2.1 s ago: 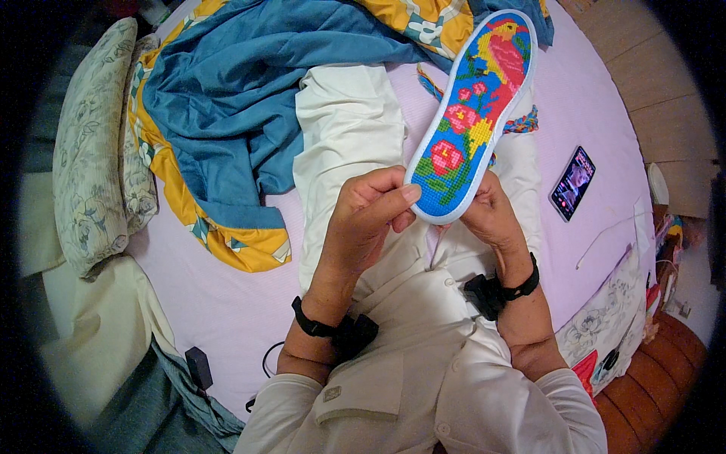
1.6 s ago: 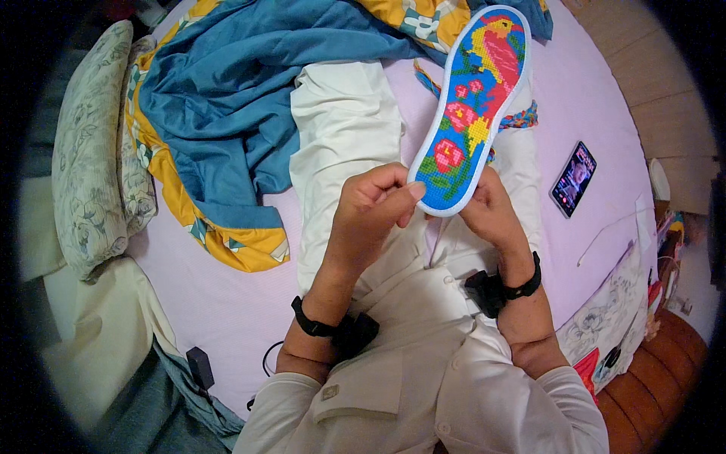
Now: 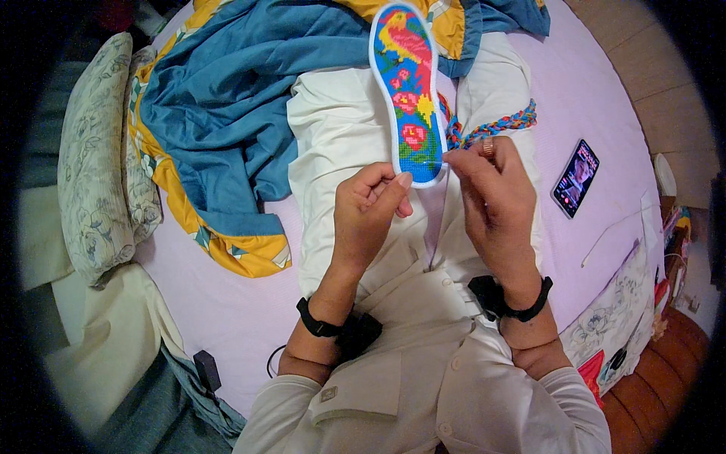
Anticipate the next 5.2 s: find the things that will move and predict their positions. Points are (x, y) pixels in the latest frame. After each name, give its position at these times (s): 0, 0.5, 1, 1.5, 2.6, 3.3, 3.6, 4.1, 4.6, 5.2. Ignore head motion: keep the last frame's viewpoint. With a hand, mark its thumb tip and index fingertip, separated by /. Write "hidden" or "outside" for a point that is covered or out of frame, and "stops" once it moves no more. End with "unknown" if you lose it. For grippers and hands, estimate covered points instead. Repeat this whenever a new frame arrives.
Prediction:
blue embroidered insole with bird and flowers: (411, 95) (411, 92) (408, 97) (421, 105) (482, 101) (467, 107) (464, 111) (431, 89) (386, 90) (389, 87)
sewing needle with blue thread: (432, 162) (424, 166) (422, 166) hidden hidden hidden hidden hidden (389, 170) (390, 169)
left hand: (407, 179)/(411, 184) (409, 180)/(411, 183) (410, 182)/(412, 184) (411, 189)/(416, 191) (418, 200)/(420, 201) (423, 199)/(424, 205) (423, 198)/(422, 206) (380, 174)/(384, 186) stops
right hand: (462, 180)/(458, 159) (450, 186)/(440, 162) (447, 185)/(438, 164) (431, 186)/(430, 163) (452, 176)/(430, 166) (441, 157)/(436, 145) (426, 173)/(435, 149) (432, 157)/(429, 152) (403, 194)/(402, 177) (412, 184)/(405, 174)

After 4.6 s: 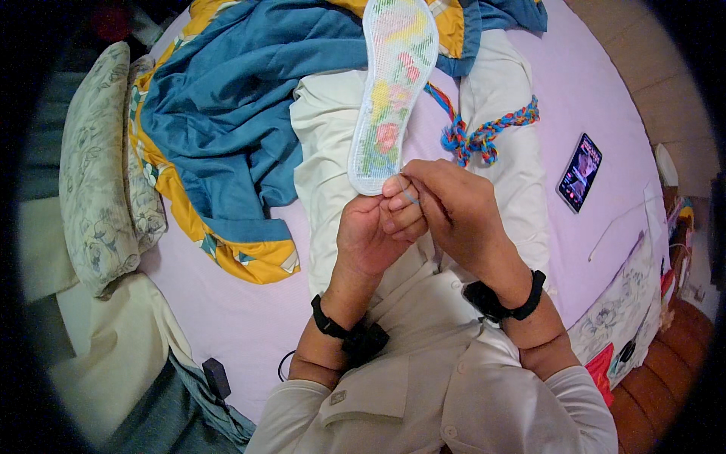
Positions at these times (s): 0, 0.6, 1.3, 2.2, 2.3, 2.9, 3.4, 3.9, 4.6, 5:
blue embroidered insole with bird and flowers: (391, 91) (394, 88) (438, 99) (436, 83) (425, 86) (417, 95) (418, 98) (433, 88) (499, 110) (482, 108)
sewing needle with blue thread: (398, 171) (398, 170) hidden (451, 178) (447, 168) (422, 164) (418, 161) hidden hidden hidden
left hand: (385, 179)/(384, 190) (385, 176)/(387, 188) (402, 174)/(411, 188) (410, 175)/(414, 183) (409, 177)/(412, 184) (409, 178)/(412, 182) (411, 180)/(413, 185) (410, 181)/(418, 188) (426, 201)/(427, 207) (432, 200)/(435, 208)
right hand: (412, 195)/(411, 178) (421, 185)/(414, 175) (468, 157)/(468, 138) (458, 179)/(459, 167) (461, 175)/(462, 161) (452, 184)/(439, 162) (446, 187)/(435, 163) (481, 148)/(487, 132) (459, 158)/(437, 154) (435, 168)/(440, 143)

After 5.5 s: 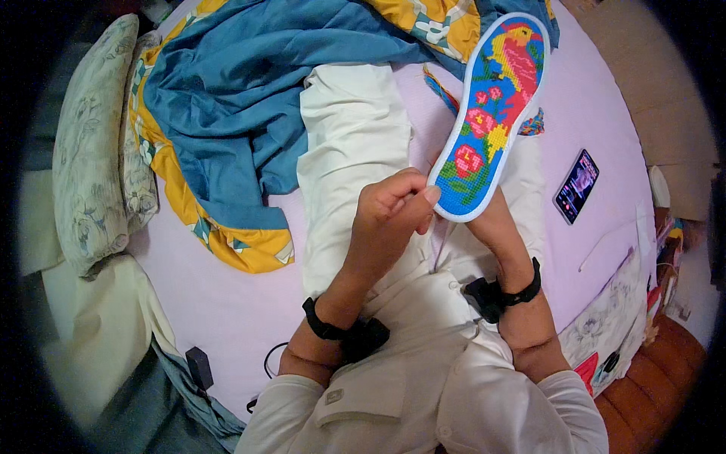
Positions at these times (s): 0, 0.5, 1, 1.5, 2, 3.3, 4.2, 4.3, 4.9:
blue embroidered insole with bird and flowers: (491, 118) (484, 126) (489, 117) (490, 120) (492, 130) (452, 122) (474, 103) (471, 104) (457, 108)
sewing needle with blue thread: hidden hidden hidden hidden hidden hidden (480, 175) (483, 172) (439, 167)
left hand: (435, 193)/(439, 204) (426, 188)/(431, 199) (428, 187)/(432, 199) (427, 184)/(434, 199) (426, 183)/(432, 198) (427, 187)/(432, 196) (422, 178)/(426, 189) (421, 178)/(425, 189) (422, 181)/(423, 183)
right hand: (434, 190)/(436, 162) (451, 193)/(441, 176) (451, 191)/(439, 180) (451, 190)/(440, 177) (449, 192)/(440, 176) (444, 187)/(446, 173) (486, 172)/(485, 165) (490, 169)/(489, 161) (465, 190)/(456, 162)

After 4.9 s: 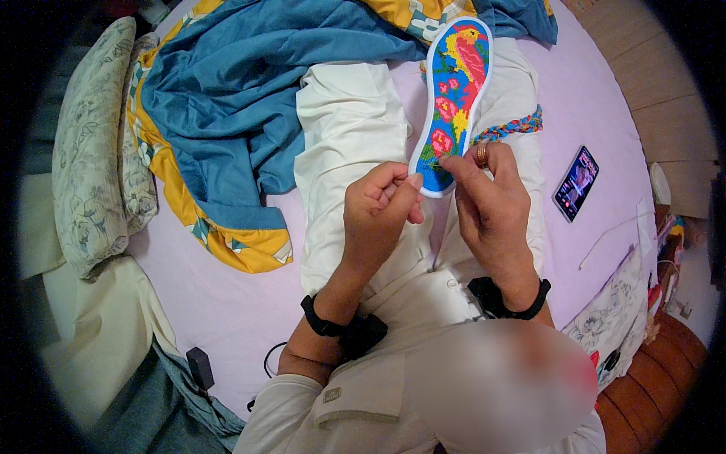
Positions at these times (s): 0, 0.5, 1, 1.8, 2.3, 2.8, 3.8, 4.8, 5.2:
blue embroidered insole with bird and flowers: (454, 106) (452, 104) (450, 105) (521, 125) (504, 131) (502, 137) (507, 136) (502, 150) (510, 146)
left hand: (419, 179)/(420, 181) (418, 179)/(421, 180) (420, 183)/(424, 183) (431, 200)/(434, 201) (437, 196)/(439, 200) (436, 191)/(440, 197) (420, 183)/(431, 189) (414, 186)/(427, 189) (414, 185)/(426, 190)
right hand: (462, 188)/(452, 160) (465, 184)/(448, 160) (454, 194)/(444, 167) (468, 178)/(443, 174) (463, 154)/(452, 146) (426, 181)/(433, 160) (445, 188)/(442, 161) (445, 195)/(447, 166) (444, 196)/(446, 169)

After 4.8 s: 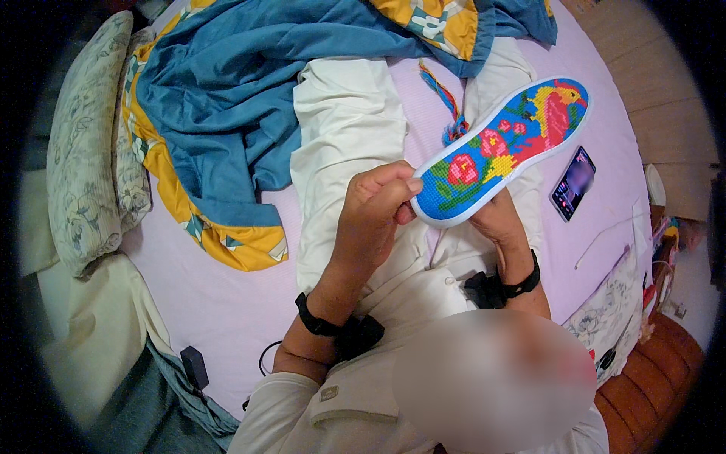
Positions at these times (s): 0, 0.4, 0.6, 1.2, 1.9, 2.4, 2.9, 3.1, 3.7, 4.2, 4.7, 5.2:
blue embroidered insole with bird and flowers: (504, 149) (511, 145) (496, 133) (378, 85) (389, 88) (511, 128) (470, 119) (492, 133) (471, 112) (470, 108) stops
sewing needle with blue thread: hidden hidden hidden (412, 166) (416, 171) hidden hidden hidden (463, 185) (446, 160) stops
left hand: (415, 184)/(427, 187) (414, 182)/(426, 188) (406, 174)/(427, 181) (386, 167)/(391, 184) (393, 170)/(400, 189) (421, 176)/(436, 187) (416, 173)/(420, 189) (424, 180)/(428, 194) (426, 179)/(432, 184) (425, 175)/(431, 177) stops
right hand: (444, 193)/(446, 164) (443, 194)/(445, 167) (444, 187)/(437, 176) (435, 179)/(429, 171) (439, 183)/(431, 176) (450, 198)/(442, 184) (485, 173)/(487, 157) (448, 194)/(446, 175) (472, 180)/(471, 177) (469, 180)/(465, 156) (472, 179)/(460, 157) (464, 185)/(457, 162)

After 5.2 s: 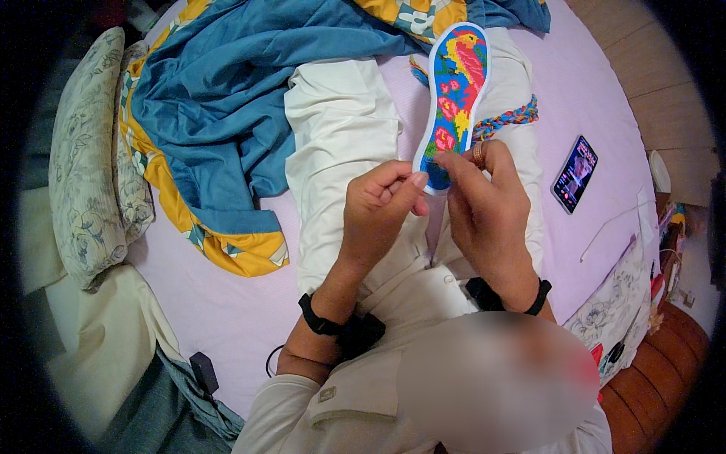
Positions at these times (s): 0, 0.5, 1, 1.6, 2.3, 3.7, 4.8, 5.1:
blue embroidered insole with bird and flowers: (454, 106) (466, 94) (543, 155) (535, 147) (337, 104) (499, 124) (469, 126) (469, 127)
sewing needle with blue thread: (432, 160) hidden hidden hidden (399, 164) hidden hidden (447, 162)
left hand: (421, 178)/(426, 176) (412, 177)/(417, 182) (426, 197)/(432, 197) (431, 191)/(440, 198) (382, 172)/(385, 184) (406, 170)/(417, 189) (421, 182)/(429, 192) (421, 179)/(429, 189)
right hand: (456, 183)/(447, 160) (497, 152)/(504, 140) (454, 171)/(444, 174) (434, 153)/(438, 148) (421, 176)/(415, 162) (435, 186)/(427, 169) (439, 173)/(441, 167) (457, 161)/(455, 161)

